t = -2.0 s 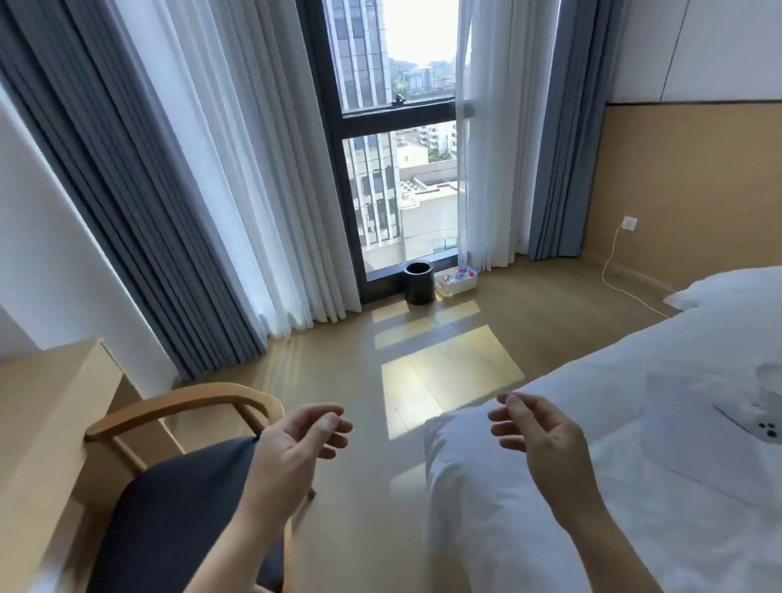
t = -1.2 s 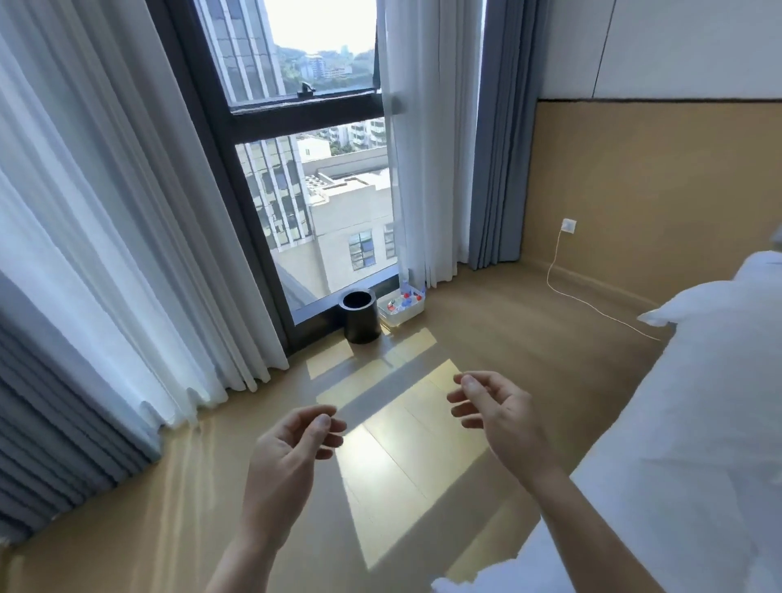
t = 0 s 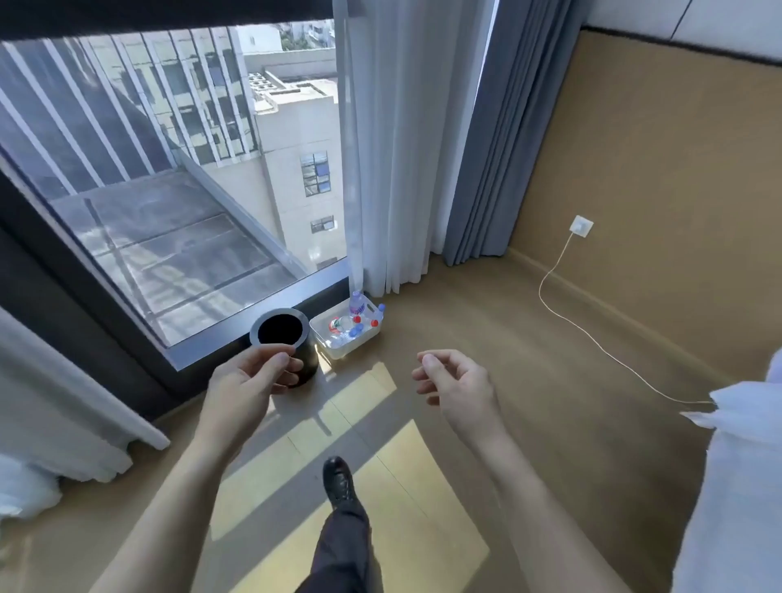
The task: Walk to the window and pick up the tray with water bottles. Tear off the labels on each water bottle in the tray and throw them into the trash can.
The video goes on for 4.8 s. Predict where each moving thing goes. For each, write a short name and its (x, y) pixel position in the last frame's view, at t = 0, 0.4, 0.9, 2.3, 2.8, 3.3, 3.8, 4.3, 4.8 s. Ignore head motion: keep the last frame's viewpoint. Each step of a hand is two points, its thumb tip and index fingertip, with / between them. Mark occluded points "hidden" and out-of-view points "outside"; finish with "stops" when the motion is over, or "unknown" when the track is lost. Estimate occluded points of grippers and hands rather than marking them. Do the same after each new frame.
red-capped water bottle: hidden (350, 313) (350, 313) (349, 311) (345, 284) (354, 280) (354, 281) (356, 271) (363, 264)
red and white bottle label: hidden hidden (346, 211) hidden (346, 293) (352, 285) (344, 285) (330, 295) (336, 298)
left hand: (283, 356)/(298, 352) (328, 211)/(336, 207) (323, 210)/(329, 208) (352, 316)/(348, 309) (341, 271)/(337, 277) (341, 285)/(343, 286) (332, 285)/(335, 286) (322, 299)/(322, 299) (326, 303)/(327, 303)
right hand: (426, 359)/(415, 363) (402, 208)/(395, 209) (374, 197)/(370, 200) (354, 289)/(352, 290) (343, 294)/(338, 285) (347, 277)/(344, 279) (349, 273)/(350, 271) (362, 268)/(352, 267) (361, 259)/(360, 257)

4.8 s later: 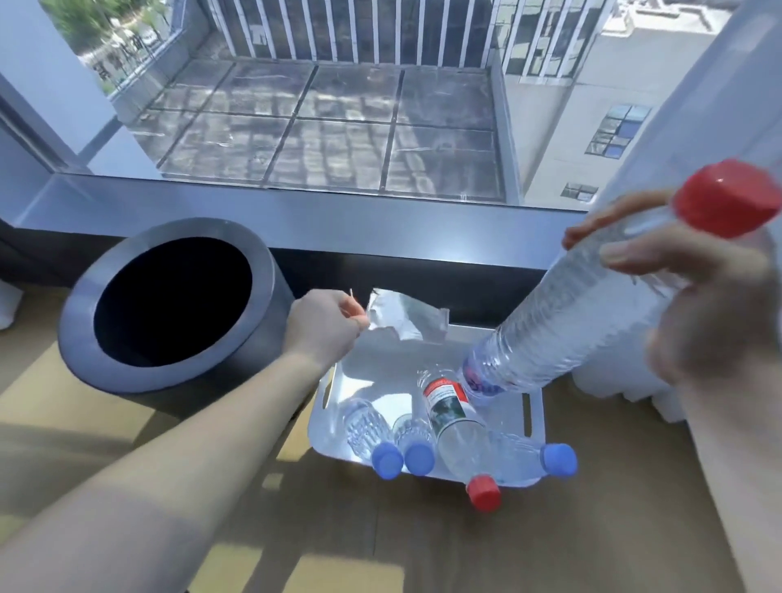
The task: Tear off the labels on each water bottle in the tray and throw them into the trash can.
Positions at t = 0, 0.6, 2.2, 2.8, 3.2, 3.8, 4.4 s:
red-capped water bottle: (593, 300) (549, 294) (431, 293) stops
red-capped water bottle: (458, 432) (458, 432) (509, 359) (583, 251) (571, 276) (632, 201) (673, 214)
blue-capped water bottle: (415, 443) (415, 443) (473, 388) (563, 336) stops
red and white bottle label: (403, 318) (396, 364) hidden (414, 295) stops
red and white bottle label: (447, 402) (447, 402) hidden (560, 262) (539, 297) (594, 250) (492, 195)
left hand: (360, 312)/(364, 317) (349, 363)/(356, 347) (455, 355)/(481, 339) (520, 268)/(528, 261) (540, 296)/(516, 288) (545, 200)/(537, 215) (430, 172)/(428, 172)
right hand: (603, 250)/(606, 232) (531, 248)/(534, 233) (523, 358)/(527, 367) (610, 232)/(608, 201) (582, 248)/(595, 236) (610, 86)/(663, 105) (718, 205)/(679, 125)

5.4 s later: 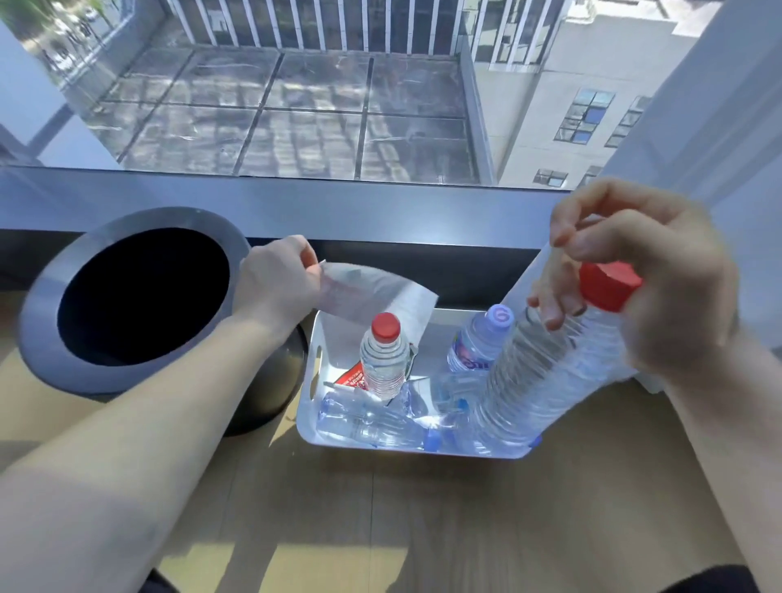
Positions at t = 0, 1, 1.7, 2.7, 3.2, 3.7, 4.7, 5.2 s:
red-capped water bottle: (550, 364) (427, 358) (422, 335) stops
purple-capped water bottle: (479, 342) (479, 342) (491, 342) (462, 239) (459, 223) (447, 230) (448, 324) (490, 328)
red and white bottle label: (376, 297) (345, 332) stops
colorful blue bottle label: (469, 355) hidden (482, 357) (458, 263) (479, 247) (455, 284) (344, 330) (362, 327)
left hand: (317, 253)/(312, 262) (335, 379)/(336, 368) (408, 392)/(399, 380) (516, 309)/(470, 252) (444, 245)/(445, 229) (438, 255)/(430, 242) (311, 304)/(316, 308) (350, 384)/(330, 394)
right hand: (573, 253)/(567, 261) (439, 271)/(445, 312) (483, 337)/(494, 304) (447, 195)/(467, 185) (480, 182)/(466, 179) (436, 225)/(445, 205) (448, 264)/(460, 273) (488, 270)/(503, 277)

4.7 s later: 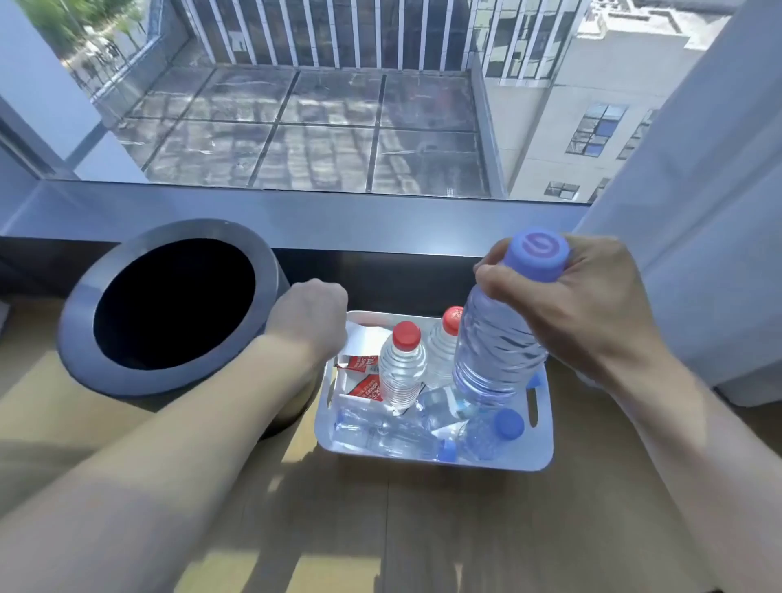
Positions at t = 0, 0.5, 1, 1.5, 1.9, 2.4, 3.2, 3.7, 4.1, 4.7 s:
purple-capped water bottle: (505, 328) (535, 334) (612, 356) (637, 355) (507, 345) (466, 359) stops
blue-capped water bottle: (455, 403) (455, 403) (480, 410) (498, 383) (440, 399) (429, 316) (426, 175) (442, 279) (404, 300) (482, 200)
colorful blue bottle label: (363, 339) (383, 336) (359, 362) stops
clear and blue bottle label: (450, 405) (450, 405) hidden hidden hidden (431, 346) (422, 204) (403, 217) (309, 56) (326, 371)
left hand: (331, 311)/(335, 315) (369, 394)/(349, 404) (493, 391)/(496, 366) (482, 399)/(483, 373) (438, 409)/(438, 368) (473, 273)/(441, 256) (403, 194)/(401, 192) (383, 161)/(385, 167) (295, 85)/(280, 86) (326, 347)/(323, 334)
right hand: (482, 268)/(492, 278) (520, 276)/(535, 284) (580, 307)/(598, 318) (586, 316)/(599, 324) (483, 319)/(486, 311) (483, 236)/(436, 274) (385, 282)/(442, 187) (401, 318)/(447, 211) (440, 336)/(439, 223) (454, 249)/(473, 213)

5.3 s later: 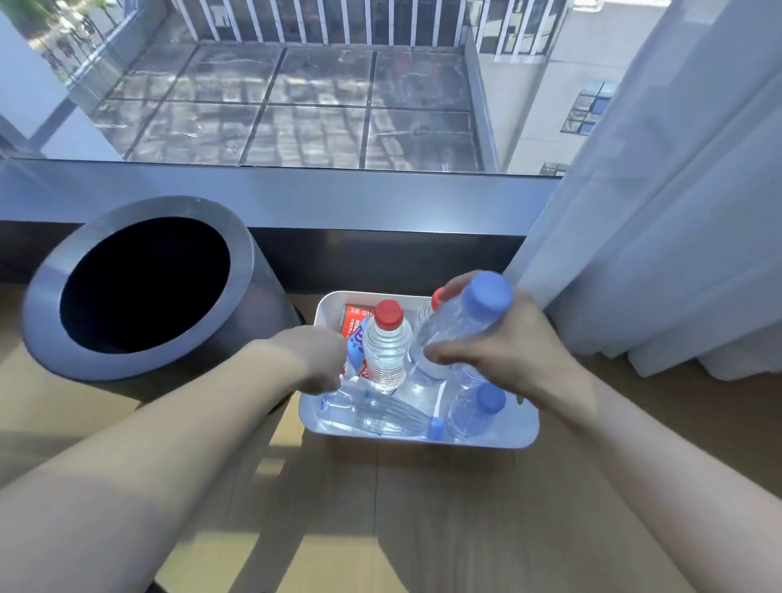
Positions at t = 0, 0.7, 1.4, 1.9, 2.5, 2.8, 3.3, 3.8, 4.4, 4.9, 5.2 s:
blue-capped water bottle: (452, 333) (444, 375) stops
blue-capped water bottle: (376, 413) (414, 431) (393, 380) (472, 187) (490, 158) (493, 166) (510, 172) (515, 207) (566, 232) (538, 256) (455, 332)
clear and blue bottle label: hidden hidden (395, 387) (463, 243) (462, 225) (442, 199) (450, 206) (447, 224) (367, 275) (389, 407) (389, 407)
left hand: (338, 374)/(334, 370) (386, 427)/(398, 406) (399, 397)/(377, 370) (424, 218)/(445, 212) (432, 213)/(440, 225) (420, 197)/(425, 213) (465, 168)/(442, 181) (445, 234)/(437, 237) (382, 295)/(371, 269) (345, 380)/(356, 370) (413, 343)/(426, 289)
right hand: (427, 352)/(438, 308) (476, 365)/(446, 343) (493, 313)/(441, 274) (446, 314)/(399, 238) (435, 257)/(414, 218) (459, 268)/(428, 231) (467, 191)/(460, 192) (450, 188)/(484, 169) (554, 234)/(553, 220) (509, 246)/(515, 225) (428, 355)/(432, 316)

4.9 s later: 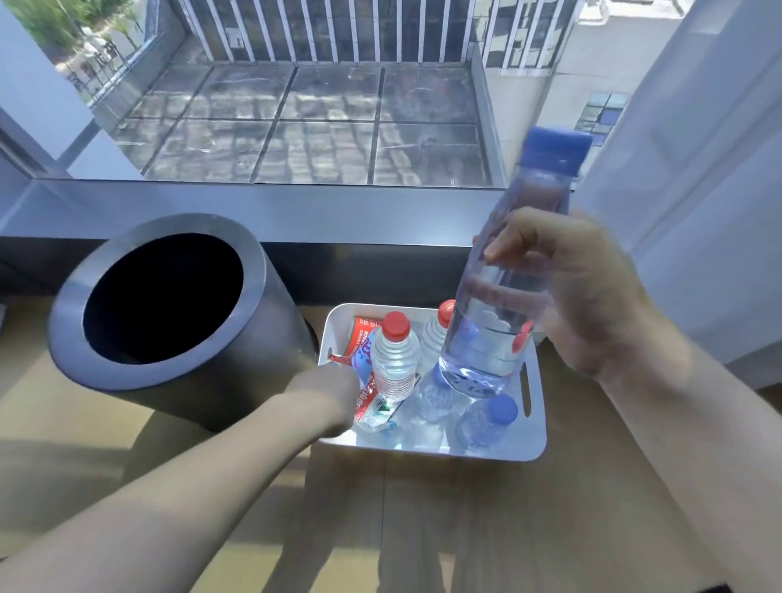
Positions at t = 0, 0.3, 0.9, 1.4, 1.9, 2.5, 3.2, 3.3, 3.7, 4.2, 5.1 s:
blue-capped water bottle: (507, 271) (435, 352) (454, 409) (447, 410) (406, 414) stops
blue-capped water bottle: (487, 421) (487, 421) (487, 421) (484, 404) (572, 195) (477, 204) (447, 271) (452, 265) (424, 279) (514, 270) (485, 407)
clear and blue bottle label: hidden hidden hidden hidden (540, 249) (450, 264) (436, 290) (433, 284) (382, 258) (306, 283) (330, 416)
left hand: (334, 398)/(348, 387) (399, 361)/(415, 303) (465, 381)/(475, 319) (434, 419)/(443, 379) (581, 320)/(550, 230) (435, 239)/(445, 221) (409, 235)/(416, 246) (406, 222)/(415, 220) (343, 186)/(350, 194) (310, 243)/(321, 246) (327, 315)/(315, 319)
right hand: (492, 259)/(497, 237) (411, 375)/(416, 332) (452, 422)/(458, 370) (489, 390)/(494, 374) (605, 101)/(612, 134) (441, 169)/(460, 181) (442, 197)/(452, 197) (444, 183)/(466, 193) (447, 226)/(448, 221) (507, 216)/(505, 217) (499, 407)/(479, 394)

